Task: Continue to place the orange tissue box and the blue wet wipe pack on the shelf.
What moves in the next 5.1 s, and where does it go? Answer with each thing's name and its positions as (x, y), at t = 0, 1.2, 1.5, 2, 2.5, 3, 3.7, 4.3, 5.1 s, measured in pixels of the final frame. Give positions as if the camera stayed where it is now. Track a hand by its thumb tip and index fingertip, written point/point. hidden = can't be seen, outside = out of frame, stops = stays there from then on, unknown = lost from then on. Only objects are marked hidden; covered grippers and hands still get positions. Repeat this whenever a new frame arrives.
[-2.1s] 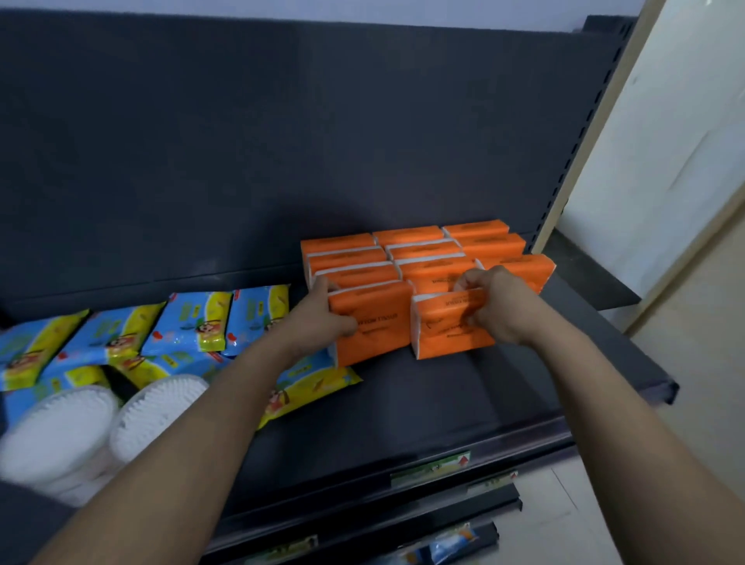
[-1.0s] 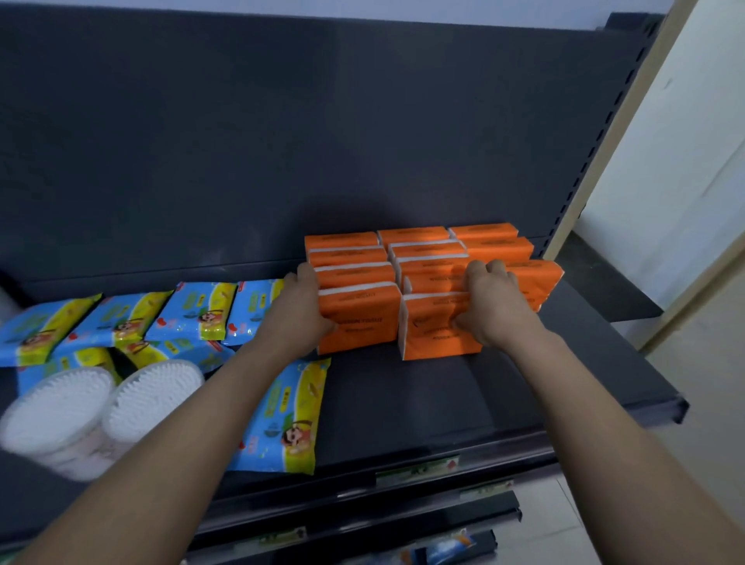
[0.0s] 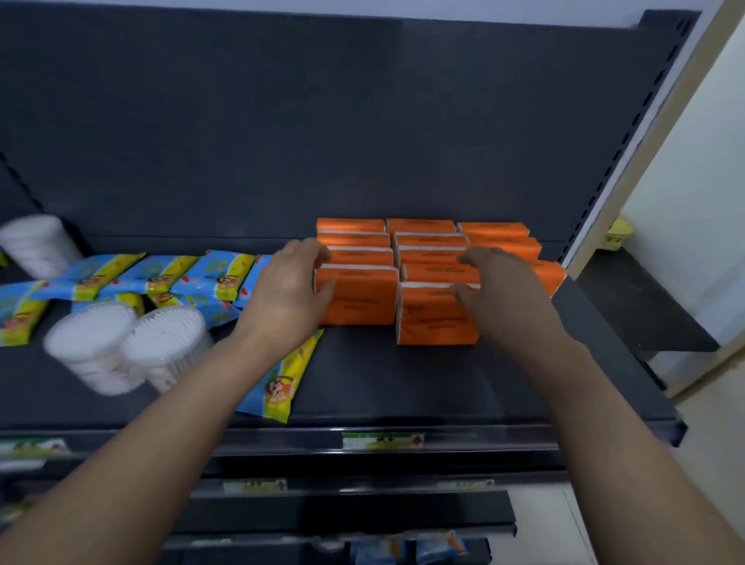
blue wet wipe pack: (151, 275) (151, 275) (151, 275) (164, 269) (106, 237) outside outside outside outside
blue wet wipe pack: (216, 275) (216, 275) (216, 275) (222, 283) (214, 259) outside outside outside outside
left hand: (328, 280)/(327, 258) (15, 294)/(27, 278) (96, 265)/(99, 249) (173, 276)/(144, 257) (109, 230)/(98, 239) outside outside outside outside
right hand: (456, 282)/(460, 251) (151, 261)/(174, 236) (202, 264)/(208, 233) (238, 275)/(200, 254) (229, 250)/(214, 235) outside outside outside outside

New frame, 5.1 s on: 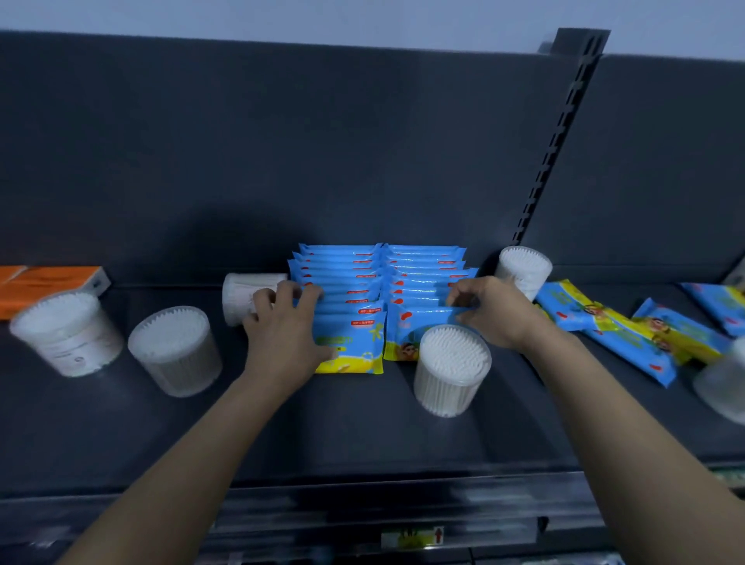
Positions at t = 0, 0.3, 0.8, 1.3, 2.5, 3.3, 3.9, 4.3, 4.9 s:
orange tissue pack: hidden hidden hidden hidden outside outside outside (298, 429) outside
orange tissue pack: outside outside outside outside outside outside outside (448, 517) outside
left hand: (334, 344)/(317, 289) (347, 345)/(322, 294) (339, 349)/(316, 289) (311, 308)/(301, 283) outside outside outside (338, 436)/(334, 338) outside
right hand: (462, 316)/(447, 307) (463, 320)/(451, 303) (468, 322)/(458, 308) (429, 280)/(422, 258) outside outside outside/(20, 370) (480, 520)/(493, 428) outside

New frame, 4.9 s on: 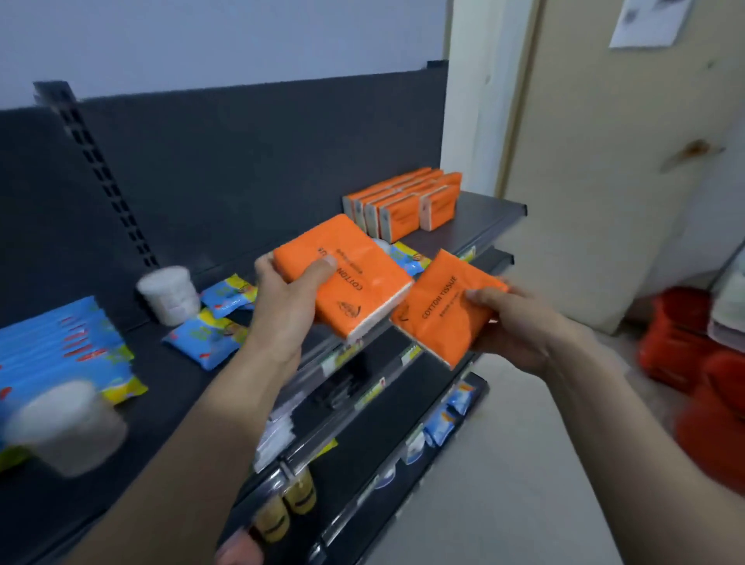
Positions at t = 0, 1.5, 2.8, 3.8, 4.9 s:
orange tissue pack: (343, 275) (471, 191) (418, 219) (412, 215) hidden
orange tissue pack: (448, 306) (503, 169) (456, 181) (467, 164) hidden
left hand: (330, 255)/(301, 247) (473, 196)/(455, 183) (419, 227)/(403, 211) (409, 222)/(384, 202) (339, 276)/(315, 268)
right hand: (461, 296)/(463, 284) (498, 173)/(491, 162) (460, 178)/(447, 174) (430, 174)/(421, 171) (334, 238)/(307, 232)

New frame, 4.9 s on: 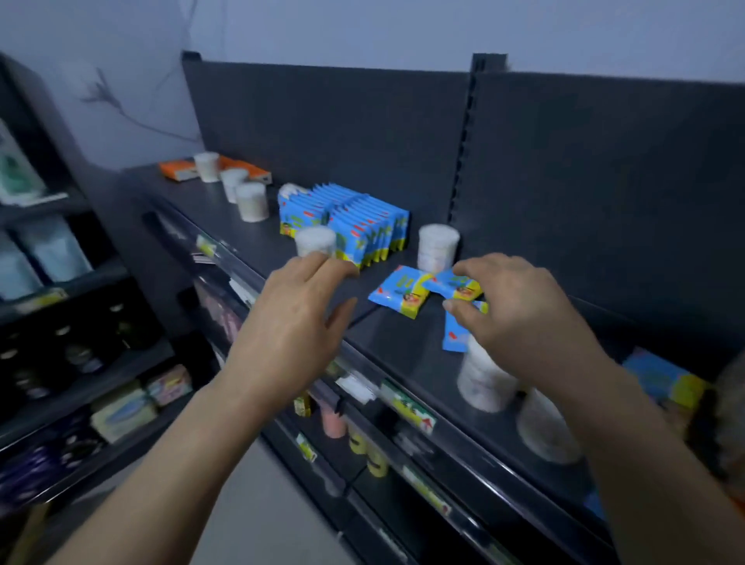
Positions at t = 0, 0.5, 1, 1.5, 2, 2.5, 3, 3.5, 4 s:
blue wet wipe pack: (403, 290) (403, 290) (403, 290) (406, 289) (408, 291) (378, 232) (285, 173) (282, 204) (293, 220)
blue wet wipe pack: (452, 285) (452, 285) (452, 285) (452, 276) (468, 289) (445, 235) (354, 183) (335, 200) (337, 221)
left hand: (349, 303)/(352, 278) (194, 242)/(203, 227) (364, 268)/(371, 256) (411, 288)/(405, 270) (409, 296)/(412, 269) (383, 240)/(385, 235) (292, 188)/(296, 181) (285, 210)/(290, 202) (294, 226)/(298, 205)
right hand: (443, 294)/(447, 269) (264, 240)/(280, 226) (411, 283)/(432, 275) (440, 281)/(469, 286) (470, 278)/(501, 274) (459, 219)/(468, 221) (369, 173)/(372, 168) (346, 206)/(363, 171) (352, 229)/(358, 206)

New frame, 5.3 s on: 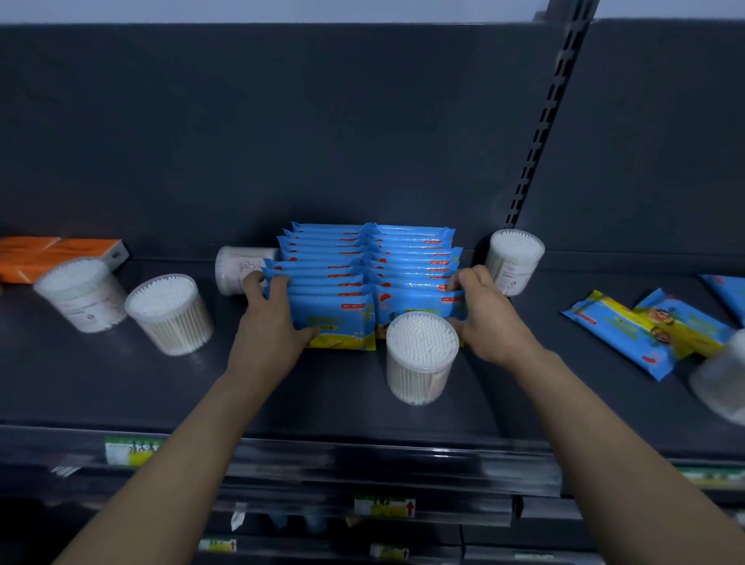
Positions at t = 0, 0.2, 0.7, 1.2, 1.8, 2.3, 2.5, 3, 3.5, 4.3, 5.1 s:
blue wet wipe pack: (332, 317) (331, 318) (294, 321) hidden hidden hidden hidden hidden hidden hidden hidden
blue wet wipe pack: (417, 305) (417, 306) (371, 311) hidden hidden hidden hidden hidden hidden hidden hidden
orange tissue pack: (21, 257) (21, 257) (21, 257) (21, 257) (21, 257) (24, 257) (26, 262) (4, 263) outside (702, 343) outside
orange tissue pack: (84, 253) (84, 253) (84, 253) (84, 253) (84, 253) (79, 263) (83, 266) (69, 268) (85, 172) outside outside
left hand: (319, 330)/(288, 278) (318, 334)/(289, 279) (220, 291)/(213, 259) outside outside outside/(21, 225) outside/(30, 235) outside/(10, 235) outside (705, 331)/(707, 290) outside
right hand: (439, 321)/(446, 290) (440, 321)/(447, 287) (359, 259)/(366, 237) (99, 238)/(115, 209) (29, 238)/(47, 210) (62, 270)/(102, 245) (62, 276)/(113, 246) (57, 272)/(89, 251) (81, 171)/(103, 151) outside outside

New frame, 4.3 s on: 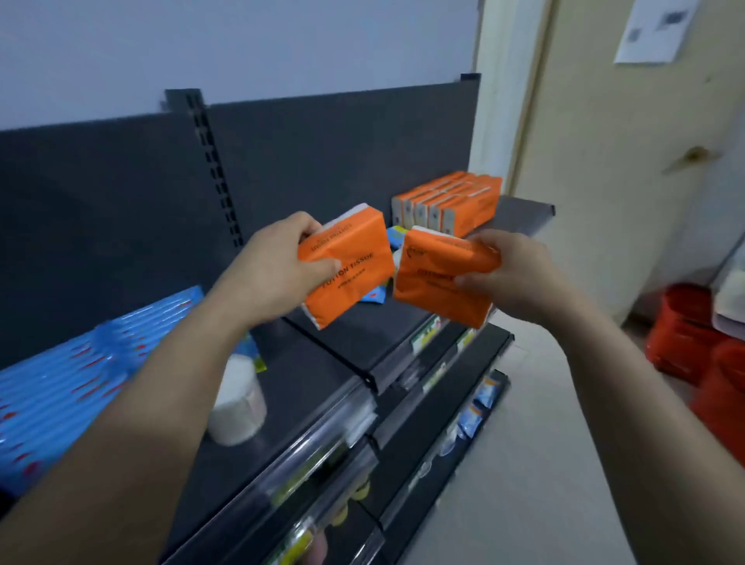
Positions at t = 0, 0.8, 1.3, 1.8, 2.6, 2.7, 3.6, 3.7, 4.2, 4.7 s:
orange tissue pack: (346, 266) (489, 189) (521, 194) (508, 197) (502, 202) (503, 202) (496, 208) (486, 212) stops
orange tissue pack: (446, 276) (558, 206) (570, 184) (539, 184) (503, 188) (504, 187) (520, 177) stops
left hand: (340, 259)/(332, 240) (489, 184)/(481, 173) (522, 192)/(511, 183) (508, 198)/(501, 185) (499, 203)/(487, 192) (500, 206)/(491, 195) (489, 215)/(483, 202) (480, 219)/(473, 207) (472, 213)/(460, 203) (473, 208)/(462, 199)
right hand: (455, 279)/(457, 247) (569, 203)/(567, 188) (577, 183)/(570, 170) (541, 184)/(534, 172) (502, 188)/(498, 176) (500, 188)/(497, 176) (496, 171)/(486, 166) (491, 176)/(481, 170) (486, 185)/(474, 179) (486, 187)/(474, 180)

